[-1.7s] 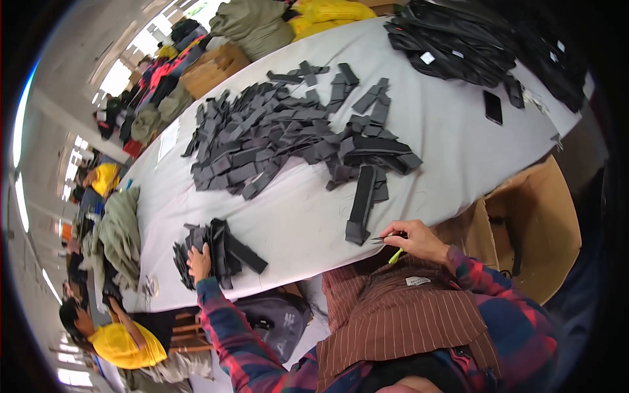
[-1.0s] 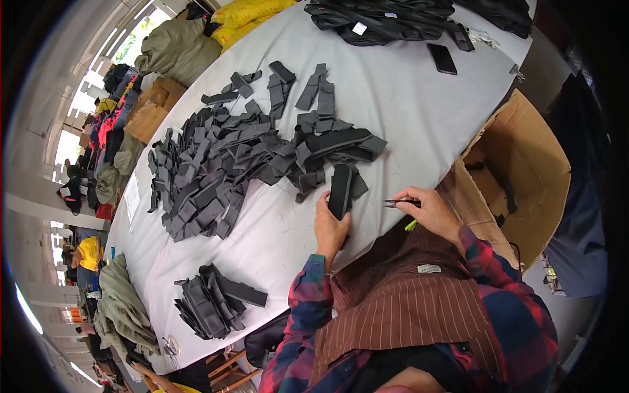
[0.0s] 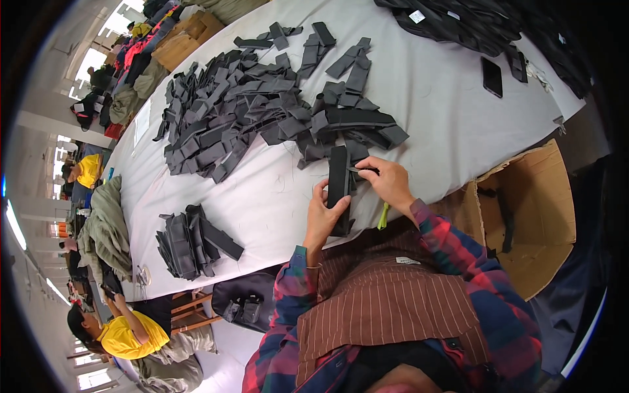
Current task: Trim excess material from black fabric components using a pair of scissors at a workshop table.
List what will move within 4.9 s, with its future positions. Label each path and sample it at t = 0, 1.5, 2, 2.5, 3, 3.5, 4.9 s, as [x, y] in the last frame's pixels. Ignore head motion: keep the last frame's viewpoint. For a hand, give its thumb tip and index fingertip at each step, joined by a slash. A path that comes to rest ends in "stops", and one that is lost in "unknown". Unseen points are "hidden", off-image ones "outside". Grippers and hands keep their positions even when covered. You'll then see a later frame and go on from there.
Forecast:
black fabric strap: [339, 183] [339, 196] [342, 206] [344, 215] [346, 220] [350, 221] [346, 215]
thread snips with green ribbon: [366, 171] [353, 158] [372, 168] [361, 191] [365, 190] [360, 190] [365, 196]
left hand: [347, 198]/[331, 180] [338, 212]/[331, 191] [338, 217]/[335, 202] [340, 230]/[335, 206] [344, 239]/[336, 212] [346, 244]/[338, 212] [361, 245]/[353, 219]
right hand: [362, 173]/[361, 167] [343, 161]/[344, 160] [363, 172]/[360, 168] [363, 194]/[361, 185] [364, 191]/[364, 185] [360, 190]/[360, 184] [358, 202]/[353, 186]

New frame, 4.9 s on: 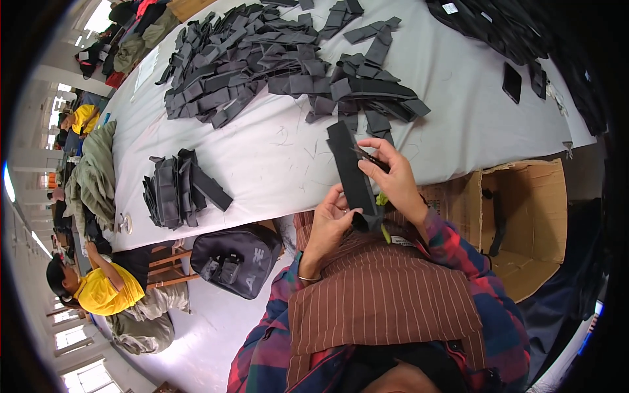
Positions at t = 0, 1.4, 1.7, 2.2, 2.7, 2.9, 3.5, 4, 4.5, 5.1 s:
black fabric strap: [352, 172] [330, 163] [321, 157] [327, 167] [325, 167] [327, 166] [351, 177] [338, 177] [344, 182] [343, 189]
thread snips with green ribbon: [371, 159] [365, 181] [362, 181] [348, 190] [352, 185] [353, 193] [381, 149] [373, 159] [367, 186] [352, 184]
left hand: [359, 210]/[355, 182] [347, 204]/[331, 164] [336, 193]/[323, 162] [335, 186]/[329, 170] [336, 187]/[329, 173] [340, 189]/[331, 171] [346, 192]/[340, 172] [333, 187]/[335, 180] [338, 192]/[342, 189] [343, 196]/[344, 193]
right hand: [363, 164]/[361, 147] [362, 190]/[359, 174] [365, 189]/[360, 175] [353, 191]/[352, 182] [357, 192]/[352, 180] [362, 192]/[347, 181] [364, 153]/[365, 156] [368, 164]/[367, 148] [369, 186]/[368, 179] [358, 186]/[357, 177]

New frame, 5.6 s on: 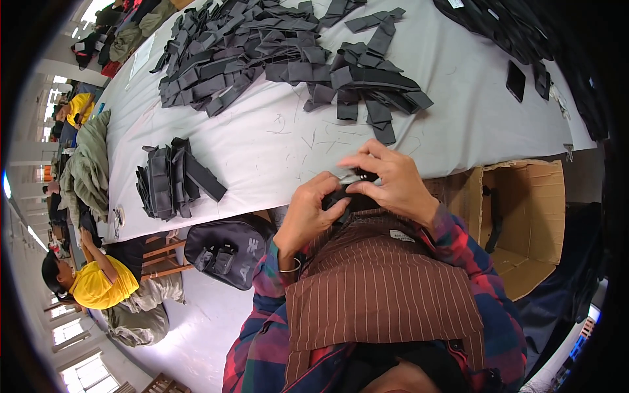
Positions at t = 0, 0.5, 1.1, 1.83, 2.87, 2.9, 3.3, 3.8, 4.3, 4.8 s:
black fabric strap: [344, 196] [346, 165] [339, 163] [327, 165] [332, 158] [332, 158] [329, 166] [340, 165] [334, 155] [346, 153]
thread snips with green ribbon: [358, 177] [361, 168] [368, 169] [353, 181] [359, 177] [356, 180] [359, 178] [342, 181] [349, 188] [359, 189]
left hand: [345, 203]/[340, 195] [338, 194]/[333, 187] [334, 191]/[324, 189] [335, 196]/[326, 197] [333, 193]/[326, 198] [333, 192]/[326, 197] [332, 198]/[327, 200] [338, 204]/[333, 202] [308, 180]/[329, 177] [318, 175]/[335, 163]
right hand: [357, 178]/[351, 165] [347, 180]/[345, 180] [360, 175]/[359, 162] [354, 186]/[354, 175] [357, 177]/[357, 169] [355, 180]/[355, 172] [354, 180]/[357, 173] [344, 180]/[347, 173] [340, 199]/[333, 173] [354, 189]/[353, 182]

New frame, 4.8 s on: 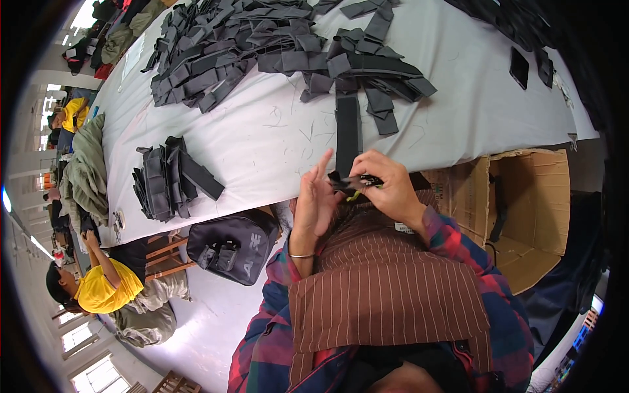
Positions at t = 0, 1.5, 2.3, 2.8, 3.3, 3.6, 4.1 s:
black fabric strap: [347, 144] [355, 150] [358, 181] [348, 196] [348, 198] [348, 194] [357, 182]
thread snips with green ribbon: [362, 182] [384, 183] [391, 166] [382, 148] [380, 147] [373, 153] [389, 133]
left hand: [318, 169]/[335, 155] [350, 174]/[343, 161] [357, 179]/[357, 159] [342, 167]/[354, 157] [344, 169]/[353, 153] [325, 157]/[353, 153] [354, 199]/[350, 167]
right hand: [356, 182]/[355, 175] [384, 190]/[389, 179] [376, 169]/[378, 167] [385, 154]/[380, 139] [379, 158]/[376, 144] [360, 160]/[359, 149] [369, 142]/[367, 144]

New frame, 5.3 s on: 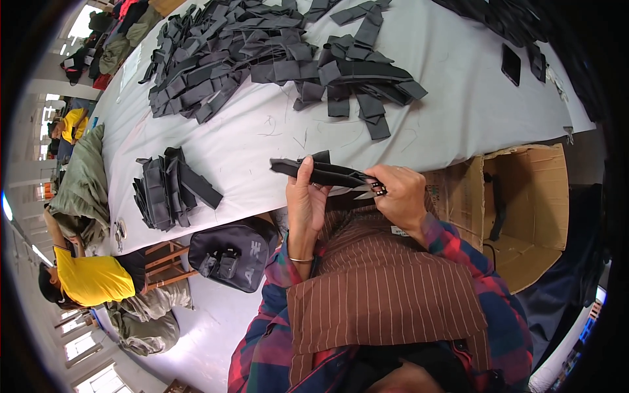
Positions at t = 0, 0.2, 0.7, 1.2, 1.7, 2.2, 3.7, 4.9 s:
black fabric strap: [323, 173] [323, 174] [309, 168] [314, 171] [318, 172] [313, 169] [344, 215] [343, 197]
thread snips with green ribbon: [371, 188] [373, 179] [367, 167] [364, 170] [346, 166] [346, 171] [365, 151] [350, 187]
left hand: [306, 160]/[308, 155] [309, 167]/[305, 153] [315, 173]/[285, 148] [331, 184]/[294, 154] [335, 188]/[296, 157] [319, 174]/[295, 147] [340, 204]/[342, 191] [345, 196]/[336, 163]
right hand: [374, 179]/[371, 174] [375, 177]/[369, 165] [365, 172]/[365, 162] [367, 172]/[370, 167] [350, 171]/[348, 162] [360, 169]/[356, 164] [369, 155]/[367, 146] [359, 188]/[359, 181]

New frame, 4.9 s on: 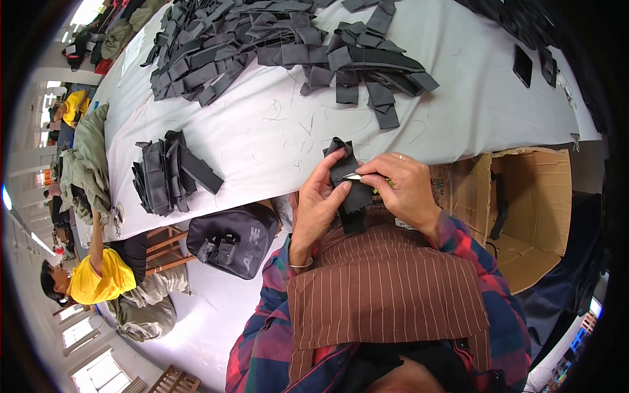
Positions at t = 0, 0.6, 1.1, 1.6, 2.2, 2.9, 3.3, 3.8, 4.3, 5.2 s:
black fabric strap: [348, 187] [341, 184] [340, 182] [338, 180] [341, 184] [342, 184] [347, 188] [349, 189] [360, 176] [335, 185]
thread snips with green ribbon: [357, 177] [369, 178] [358, 197] [355, 197] [373, 167] [377, 161] [362, 176] [376, 163] [381, 131] [377, 154]
right hand: [366, 178]/[366, 171] [373, 179]/[373, 172] [367, 199]/[365, 191] [364, 198]/[364, 190] [374, 170]/[375, 161] [373, 168]/[373, 155] [369, 173]/[365, 163] [368, 164]/[369, 150] [363, 134]/[367, 140] [375, 163]/[370, 146]

